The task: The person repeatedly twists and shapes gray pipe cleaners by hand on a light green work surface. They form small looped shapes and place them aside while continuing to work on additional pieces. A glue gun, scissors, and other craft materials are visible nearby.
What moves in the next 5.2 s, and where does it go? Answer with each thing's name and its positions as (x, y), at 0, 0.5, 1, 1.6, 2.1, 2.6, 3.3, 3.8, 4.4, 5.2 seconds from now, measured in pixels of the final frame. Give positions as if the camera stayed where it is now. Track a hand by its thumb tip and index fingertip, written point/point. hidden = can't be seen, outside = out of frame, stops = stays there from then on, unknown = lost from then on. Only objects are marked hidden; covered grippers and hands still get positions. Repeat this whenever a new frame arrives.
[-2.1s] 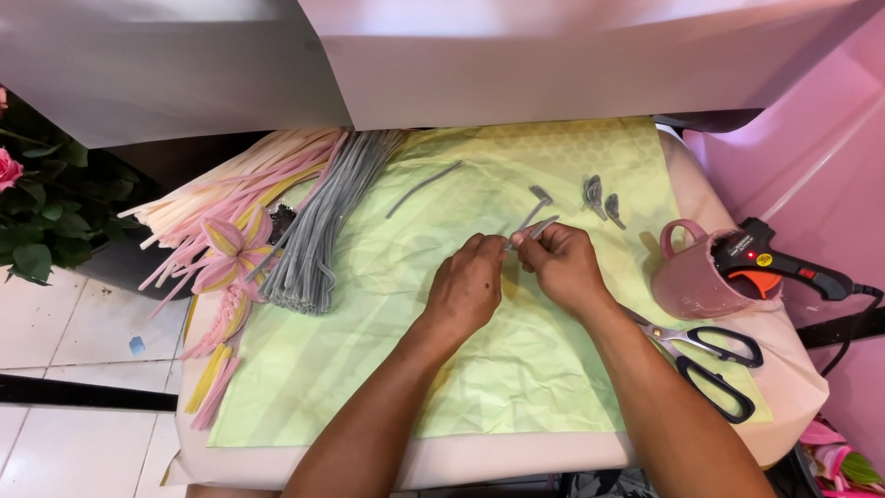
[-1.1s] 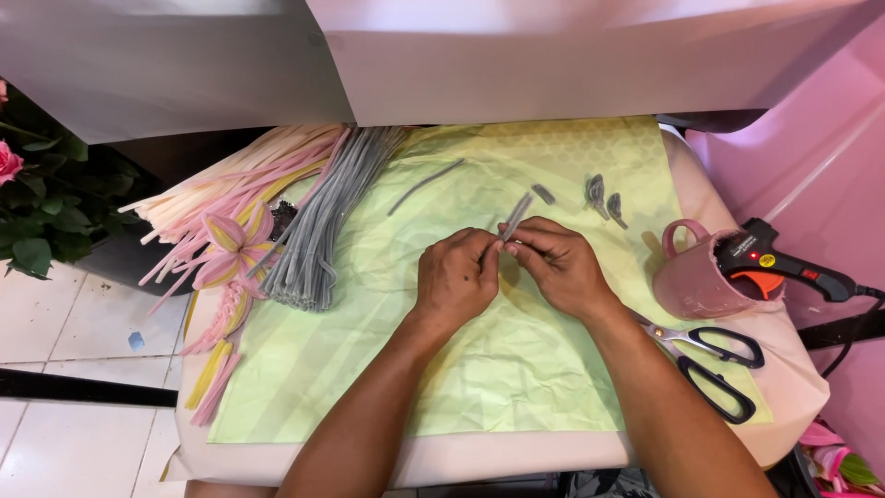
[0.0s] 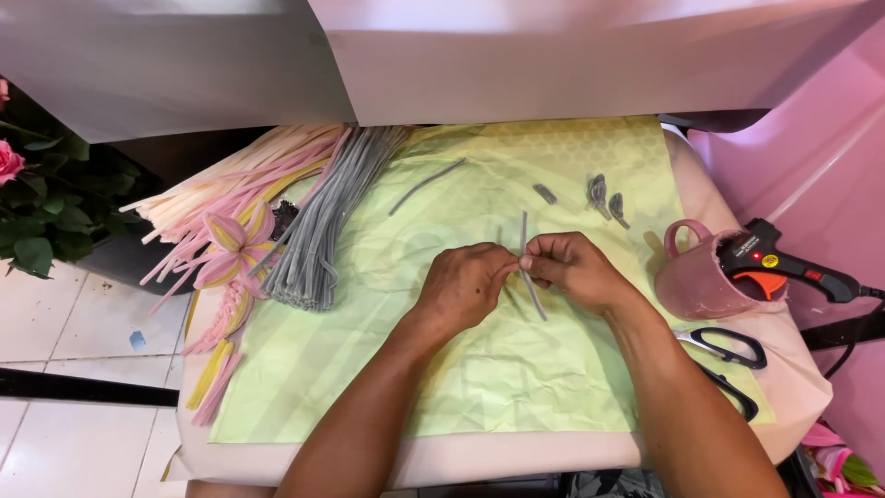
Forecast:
gray pipe cleaner bundle: (523, 261) (506, 250) (507, 262) (518, 257) (511, 259) (514, 266) (511, 244) (510, 259) (506, 240) (519, 251)
left hand: (512, 266)/(512, 272) (495, 258)/(503, 258) (498, 265)/(505, 266) (504, 264)/(504, 263) (499, 261)/(504, 263) (508, 270)/(511, 274) (505, 247)/(510, 244) (507, 265)/(512, 263) (503, 242)/(506, 236) (504, 262)/(521, 248)
right hand: (525, 265)/(526, 271) (512, 252)/(508, 246) (520, 263)/(518, 265) (521, 256)/(521, 265) (516, 259)/(514, 257) (523, 273)/(526, 276) (520, 253)/(518, 245) (523, 261)/(516, 259) (516, 253)/(509, 249) (514, 261)/(514, 253)

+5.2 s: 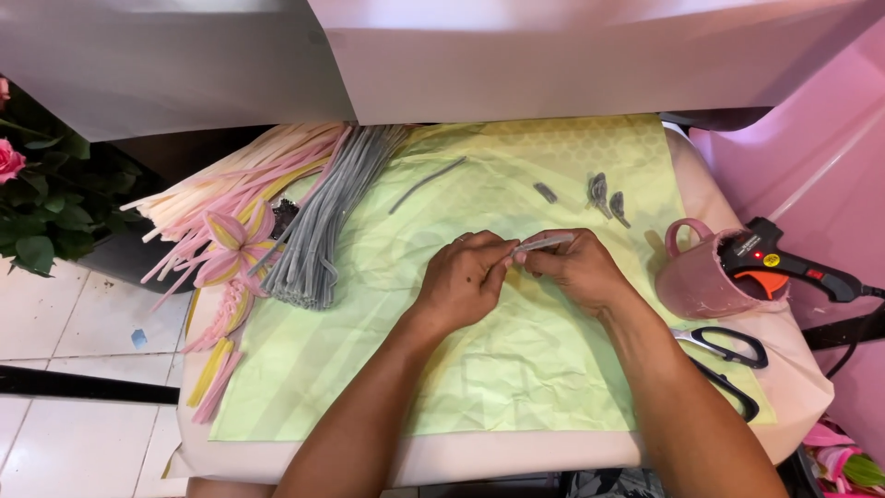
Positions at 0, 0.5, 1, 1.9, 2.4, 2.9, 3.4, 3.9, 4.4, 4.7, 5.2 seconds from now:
gray pipe cleaner bundle: (519, 250) (514, 249) (504, 251) (508, 252) (502, 244) (496, 243) (502, 252) (499, 250) (500, 256) (503, 260) (500, 253)
left hand: (504, 261)/(521, 247) (503, 256)/(506, 255) (495, 254)/(501, 264) (502, 258)/(506, 264) (504, 240)/(504, 239) (489, 246)/(494, 247) (490, 261)/(487, 262) (488, 256)/(489, 258) (497, 263)/(499, 260) (505, 274)/(503, 272) (500, 268)/(498, 264)
right hand: (514, 259)/(514, 252) (513, 260)/(510, 249) (510, 258)/(509, 257) (517, 254)/(515, 252) (507, 257)/(505, 252) (512, 256)/(512, 256) (520, 252)/(511, 257) (509, 249)/(496, 252) (505, 266)/(505, 258) (509, 269)/(510, 269) (511, 256)/(506, 250)

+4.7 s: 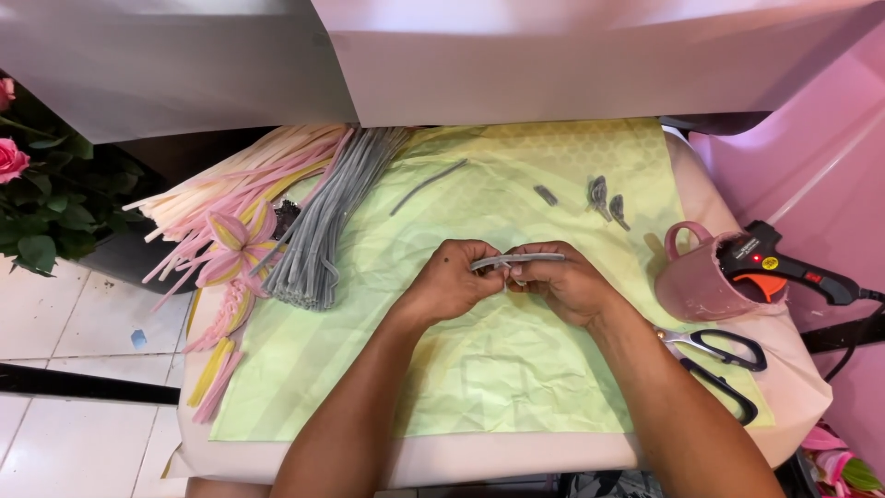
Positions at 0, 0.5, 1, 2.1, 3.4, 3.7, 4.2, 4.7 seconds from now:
left hand: (505, 276)/(503, 274) (501, 270)/(498, 266) (490, 253)/(495, 255) (492, 252)/(498, 254) (481, 261)/(487, 265) (498, 247)/(495, 256) (488, 271)/(497, 238) (539, 347)/(512, 278)
right hand: (509, 271)/(510, 271) (511, 258)/(506, 252) (511, 257)/(510, 269) (515, 256)/(510, 256) (517, 273)/(516, 292) (520, 258)/(526, 279) (521, 279)/(518, 296) (524, 284)/(529, 300)

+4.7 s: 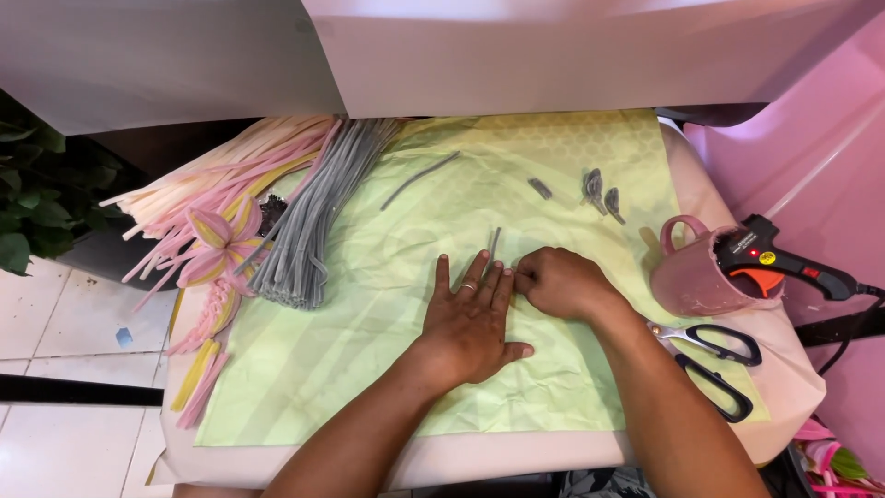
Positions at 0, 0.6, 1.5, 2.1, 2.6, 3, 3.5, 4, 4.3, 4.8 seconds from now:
left hand: (535, 345)/(507, 274) (539, 350)/(505, 279) (539, 350)/(502, 276) (524, 339)/(479, 267) (476, 304)/(476, 286) (477, 311)/(495, 277) (537, 333)/(498, 267) (544, 341)/(498, 270) (533, 340)/(483, 269) (553, 343)/(501, 269)
right hand: (519, 280)/(524, 296) (502, 258)/(499, 252) (523, 271)/(521, 271) (511, 283)/(508, 281) (513, 277)/(508, 280) (514, 281)/(504, 279) (518, 281)/(509, 274) (514, 283)/(510, 276) (512, 280)/(508, 279) (518, 287)/(512, 275)

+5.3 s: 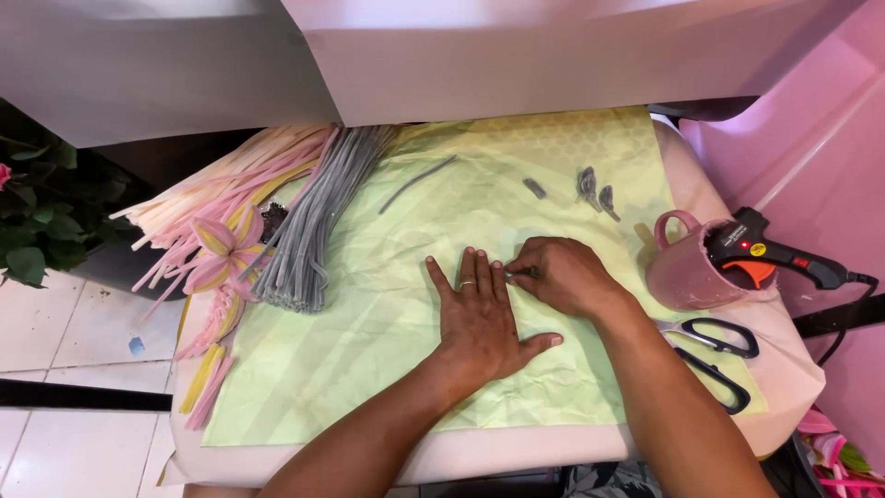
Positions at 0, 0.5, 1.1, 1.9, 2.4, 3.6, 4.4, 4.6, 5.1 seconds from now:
gray pipe cleaner bundle: (509, 274) (507, 273) (487, 270) (490, 267) (494, 258) (520, 264) (480, 253) (487, 269) (486, 263)
left hand: (557, 341)/(498, 269) (558, 340)/(499, 270) (479, 278)/(488, 286) (482, 274)/(490, 280) (473, 268)/(484, 280) (501, 275)/(511, 276) (473, 256)/(479, 268) (476, 276)/(478, 286) (479, 268)/(487, 277)
right hand: (513, 283)/(507, 276) (509, 283)/(518, 280) (493, 271)/(502, 270) (494, 268)/(494, 265) (509, 251)/(502, 250) (514, 268)/(513, 259) (485, 246)/(484, 251) (497, 269)/(490, 269) (494, 265)/(485, 261)

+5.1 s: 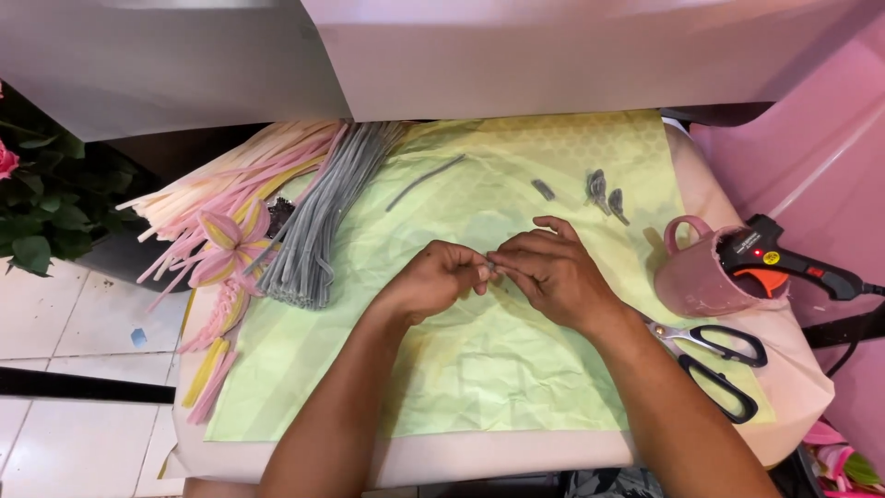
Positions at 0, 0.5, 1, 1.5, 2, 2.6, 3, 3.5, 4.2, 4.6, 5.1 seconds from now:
gray pipe cleaner bundle: (492, 264) (506, 269) (486, 269) (500, 270) (495, 258) (498, 262) (493, 260) (490, 283) (496, 264) (513, 255) (499, 228)
left hand: (485, 269)/(493, 278) (497, 274)/(500, 273) (482, 269)/(485, 280) (493, 278)/(491, 276) (489, 266)/(493, 270) (487, 272)/(492, 270) (488, 264)/(492, 267) (484, 283)/(479, 288) (492, 273)/(487, 276) (508, 253)/(508, 243) (514, 241)/(519, 230)
right hand: (500, 267)/(492, 262) (520, 272)/(511, 278) (495, 267)/(493, 268) (510, 268)/(511, 278) (507, 262)/(499, 250) (504, 265)/(505, 267) (505, 262)/(504, 265) (492, 280)/(501, 281) (506, 266)/(506, 281) (520, 263)/(511, 266) (502, 246)/(506, 248)

